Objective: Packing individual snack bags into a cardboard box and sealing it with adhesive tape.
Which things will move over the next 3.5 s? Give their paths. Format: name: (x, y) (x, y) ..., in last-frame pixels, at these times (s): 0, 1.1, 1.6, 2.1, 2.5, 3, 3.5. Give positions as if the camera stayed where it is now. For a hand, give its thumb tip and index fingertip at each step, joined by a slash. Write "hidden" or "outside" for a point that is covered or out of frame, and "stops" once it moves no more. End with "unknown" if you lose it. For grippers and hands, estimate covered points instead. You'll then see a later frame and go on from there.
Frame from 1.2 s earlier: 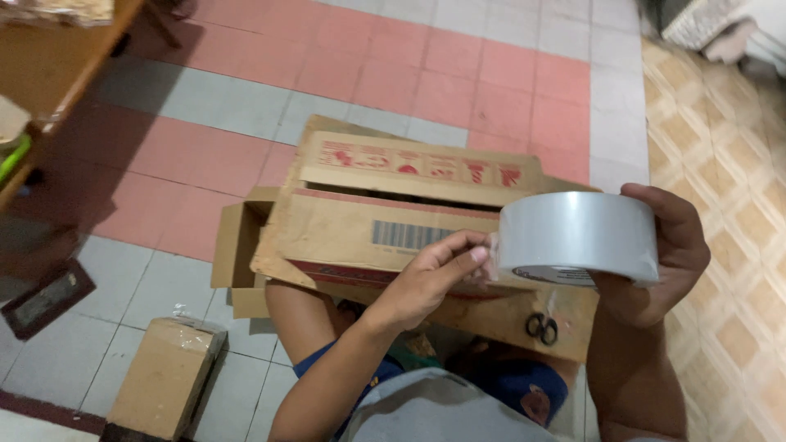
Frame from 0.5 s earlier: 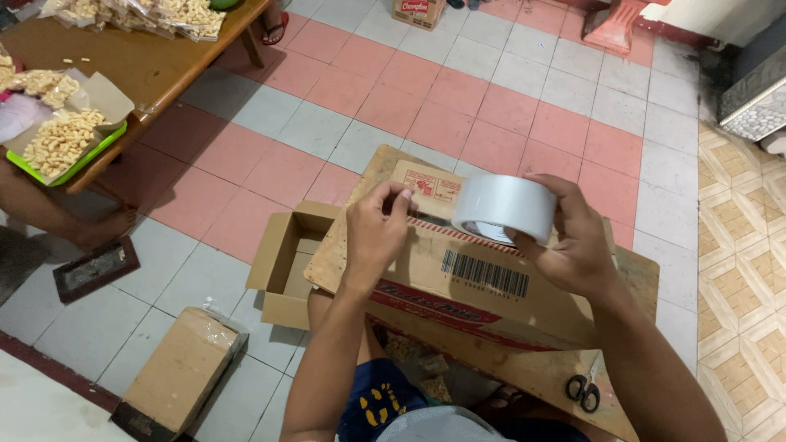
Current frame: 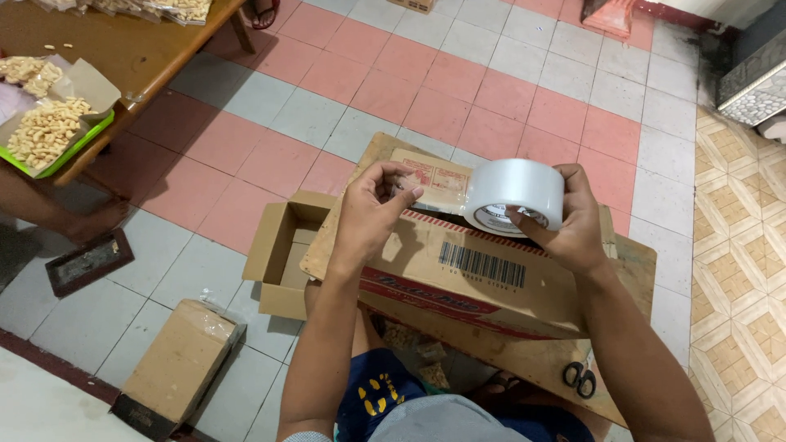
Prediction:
roll of clear packing tape: (513, 198) (463, 198) (438, 190) (428, 198) (429, 202) (420, 203) (419, 203)
left hand: (416, 192)/(409, 171) (340, 166)/(355, 172) (317, 165)/(330, 170) (327, 177)/(337, 183) (312, 174)/(322, 180) (349, 206)/(360, 207) (370, 219)/(357, 202)
right hand: (514, 219)/(547, 180) (472, 218)/(487, 179) (449, 196)/(449, 153) (447, 208)/(433, 164) (448, 210)/(433, 167) (440, 214)/(426, 171) (439, 211)/(425, 170)

